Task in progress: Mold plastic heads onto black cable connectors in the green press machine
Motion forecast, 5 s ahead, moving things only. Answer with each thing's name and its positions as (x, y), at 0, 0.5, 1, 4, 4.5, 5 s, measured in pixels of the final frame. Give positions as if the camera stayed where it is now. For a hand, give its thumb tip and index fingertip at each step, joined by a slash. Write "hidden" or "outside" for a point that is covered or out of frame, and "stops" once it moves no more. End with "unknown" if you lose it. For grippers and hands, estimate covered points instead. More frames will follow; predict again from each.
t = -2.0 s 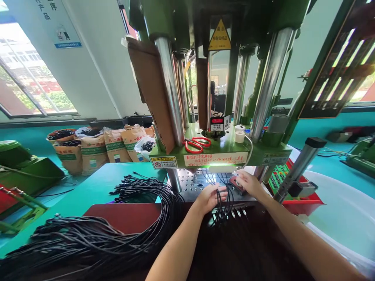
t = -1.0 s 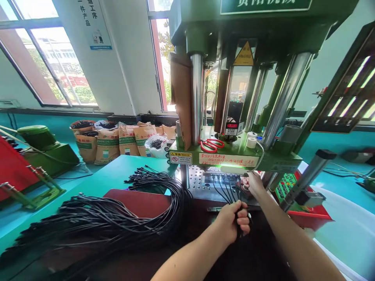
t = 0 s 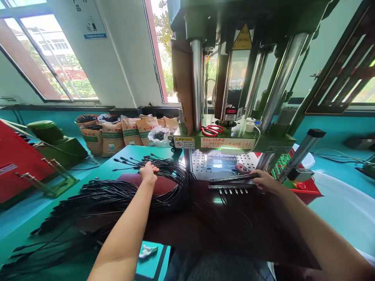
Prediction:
small bunch of black cables with molded heads: (149, 167) (168, 168) hidden hidden hidden hidden
metal connector holder bar: (231, 187) (232, 187) (234, 189) (224, 156) (221, 154) hidden
small bunch of black cables with metal connectors: (234, 206) (234, 206) (242, 215) (233, 181) (235, 177) (229, 177)
left hand: (150, 157)/(153, 162) (169, 161)/(164, 169) (252, 257)/(241, 252) (220, 161)/(220, 162) (221, 163)/(222, 161) unknown
right hand: (252, 179)/(250, 176) (258, 184)/(250, 183) (258, 189)/(251, 188) unknown

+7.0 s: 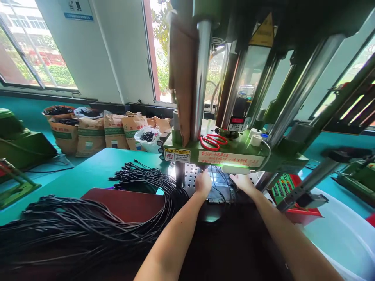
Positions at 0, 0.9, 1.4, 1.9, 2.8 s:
small bunch of black cables with metal connectors: (223, 186) (226, 192) stops
left hand: (207, 175)/(208, 170) (213, 174)/(211, 170) (211, 176)/(212, 173) (219, 174)/(218, 174) (220, 169)/(219, 170)
right hand: (229, 173)/(232, 176) (229, 174)/(226, 173) (222, 173)/(222, 170) (220, 171)/(220, 170) (225, 170)/(221, 171)

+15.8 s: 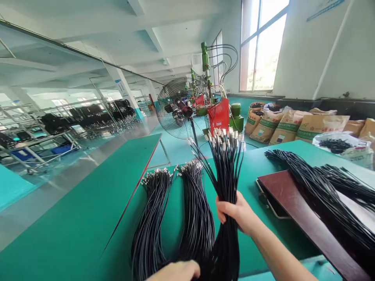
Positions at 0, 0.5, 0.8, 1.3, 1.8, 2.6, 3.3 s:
thick bundle of black cables with metal connectors: (227, 195) (261, 229) (304, 252) (339, 271) (333, 265) (317, 252) (333, 264)
right hand: (216, 206)/(221, 209) (243, 257)/(248, 257) (283, 278)/(278, 258) outside/(374, 237) (361, 240)/(369, 247) outside outside

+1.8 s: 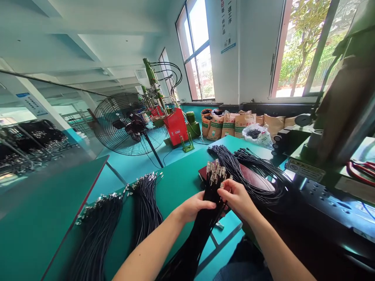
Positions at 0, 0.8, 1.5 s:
few black cables with metal connectors: hidden (231, 233) (233, 206)
left hand: (216, 207)/(223, 199) (219, 204)/(217, 199) (223, 209)/(222, 208)
right hand: (219, 186)/(224, 189) (229, 230)/(232, 254) (231, 196)/(233, 204)

